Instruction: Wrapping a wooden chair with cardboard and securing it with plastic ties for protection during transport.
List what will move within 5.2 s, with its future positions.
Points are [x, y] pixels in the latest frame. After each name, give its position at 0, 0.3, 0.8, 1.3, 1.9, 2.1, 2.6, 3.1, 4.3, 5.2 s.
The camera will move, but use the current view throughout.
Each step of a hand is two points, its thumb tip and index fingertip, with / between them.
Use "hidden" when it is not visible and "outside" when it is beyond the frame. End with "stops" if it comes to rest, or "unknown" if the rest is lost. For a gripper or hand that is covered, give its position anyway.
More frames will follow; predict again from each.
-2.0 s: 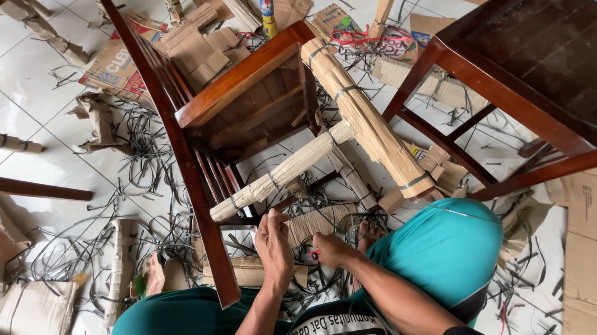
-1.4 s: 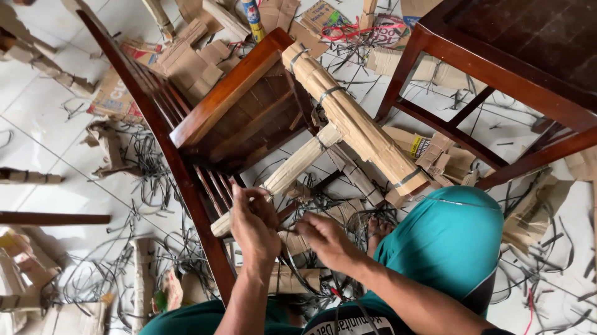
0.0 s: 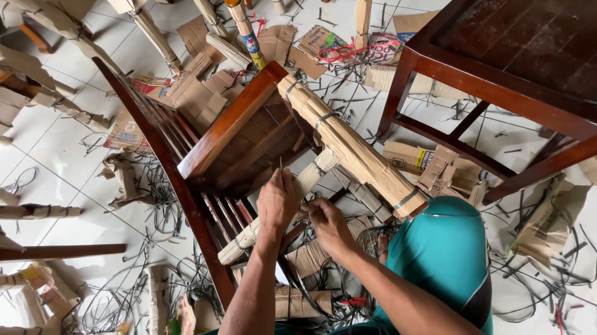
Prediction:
dark grey plastic tie strip: [300, 203] [300, 204] [303, 200] [310, 224] [312, 228] [309, 211] [307, 196] [302, 210] [305, 220] [295, 210]
left hand: [291, 170]/[293, 185] [291, 170]/[294, 183] [292, 172]/[289, 183] [291, 211]/[298, 209] [295, 212]/[308, 215] [304, 213]/[315, 223] [296, 222]/[291, 212] [312, 210]/[316, 218] [304, 220]/[306, 228] [296, 220]/[297, 227]
right hand: [312, 213]/[302, 215] [312, 214]/[303, 211] [309, 209]/[302, 209] [323, 238]/[313, 237] [326, 240]/[324, 245] [310, 213]/[308, 222] [316, 200]/[313, 201] [313, 228]/[302, 218] [312, 233]/[309, 236] [314, 219]/[304, 210]

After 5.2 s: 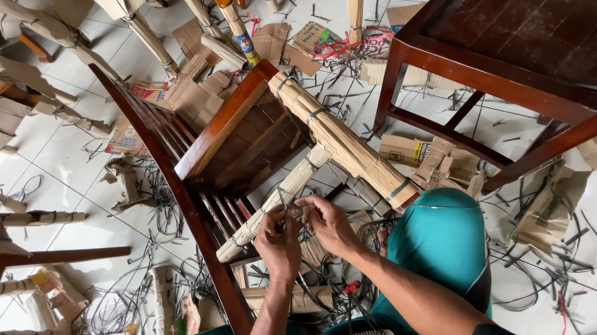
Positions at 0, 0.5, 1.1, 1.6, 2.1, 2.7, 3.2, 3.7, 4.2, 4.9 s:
dark grey plastic tie strip: [287, 206] [291, 204] [300, 204] [287, 199] [286, 202] [285, 201] [286, 196] [285, 207] [292, 192] [298, 207]
left hand: [288, 215]/[289, 222] [299, 215]/[300, 213] [302, 212]/[303, 215] [267, 181]/[268, 188] [261, 165]/[270, 177] [275, 174]/[284, 185] [280, 188]/[282, 201] [272, 185]/[281, 195] [282, 164]/[283, 178] [296, 214]/[298, 202]
right hand: [307, 214]/[297, 205] [296, 209]/[289, 199] [306, 198]/[301, 205] [310, 192]/[303, 198] [310, 195]/[305, 199] [302, 192]/[300, 198] [301, 196]/[297, 199] [300, 191]/[297, 200] [300, 199]/[299, 207] [301, 208]/[305, 211]

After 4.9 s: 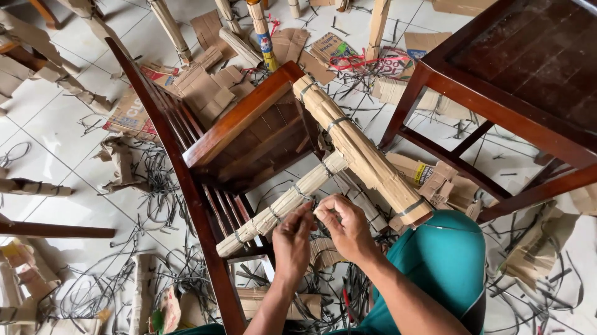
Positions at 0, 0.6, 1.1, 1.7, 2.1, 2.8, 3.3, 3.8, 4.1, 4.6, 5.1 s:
dark grey plastic tie strip: [312, 210] [309, 204] [306, 205] [310, 207] [316, 204] [305, 208] [307, 209] [306, 212] [303, 203] [299, 207] [316, 222]
left hand: [308, 217]/[311, 205] [313, 209]/[322, 212] [307, 213]/[320, 221] [308, 214]/[318, 221] [308, 205]/[308, 205] [287, 200]/[288, 205] [297, 211]/[300, 208] [300, 215]/[296, 191] [295, 199]/[295, 190] [283, 213]/[281, 206] [297, 198]/[311, 203]
right hand: [318, 212]/[320, 215] [314, 202]/[313, 207] [313, 206]/[305, 208] [316, 211]/[303, 207] [327, 198]/[321, 202] [331, 194]/[326, 190] [318, 215]/[308, 224] [311, 218]/[301, 215] [312, 211]/[309, 208] [316, 215]/[318, 214] [332, 237]/[319, 245]

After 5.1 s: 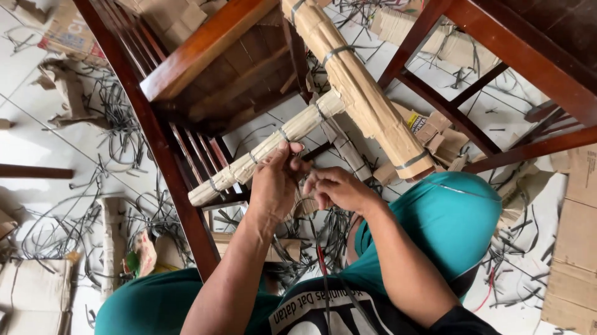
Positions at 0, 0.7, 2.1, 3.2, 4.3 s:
red-handled cutter: [321, 258] hidden [339, 183] [315, 172] [321, 232]
dark grey plastic tie strip: [304, 169] [293, 168] [298, 155] [295, 164] hidden
left hand: [284, 142]/[300, 148] [288, 148]/[303, 150] [300, 156]/[304, 148] [293, 165]/[296, 178] [319, 243]/[325, 242]
right hand: [321, 186]/[306, 194] [334, 260]/[333, 260] [344, 195]/[343, 184] [311, 170]/[300, 156] [330, 238]/[328, 244]

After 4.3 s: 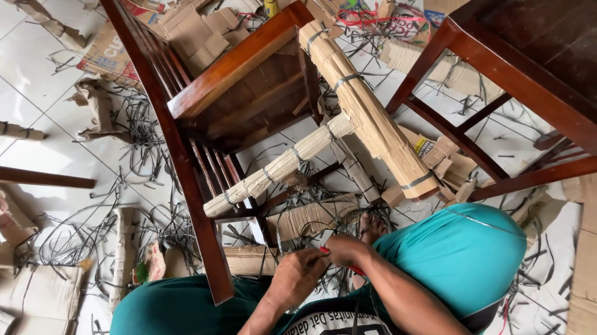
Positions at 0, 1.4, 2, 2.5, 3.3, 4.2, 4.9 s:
red-handled cutter: [326, 251] [323, 280] stops
left hand: [324, 260]/[330, 260] [203, 216]/[192, 205] [209, 216]/[209, 213] [201, 212]/[199, 199] [208, 205]/[185, 193] [212, 210]/[196, 197] [216, 210]/[187, 204]
right hand: [336, 258]/[334, 264] [417, 152]/[415, 134] [393, 160]/[390, 138] [403, 150]/[404, 119] [397, 132]/[397, 108] [388, 135]/[382, 118] [378, 131]/[393, 109]

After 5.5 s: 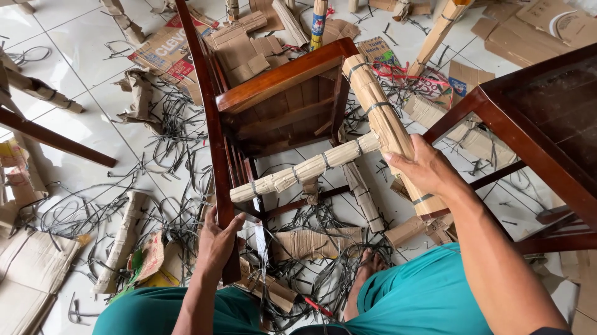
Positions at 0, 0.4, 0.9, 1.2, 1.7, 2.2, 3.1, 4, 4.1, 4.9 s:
dark wooden chair partly wrapped in cardboard: [285, 130] [283, 131] [281, 125] [269, 115] [260, 121] [257, 117] [264, 113] [261, 116] [261, 116] [244, 116]
left hand: [243, 216]/[217, 204] [234, 215]/[229, 207] [225, 217]/[230, 231] [193, 206]/[202, 214] [134, 210]/[145, 220] [116, 152]/[116, 124] [179, 62]/[193, 42] [134, 214]/[159, 203] [148, 222]/[157, 202] [90, 150]/[107, 155]
right hand: [386, 153]/[414, 131] [392, 159]/[410, 135] [414, 174]/[409, 147] [421, 160]/[409, 131] [419, 169]/[399, 145] [412, 164]/[384, 159] [416, 140]/[404, 133] [419, 135]/[408, 132] [420, 134]/[407, 130] [387, 164]/[373, 168]

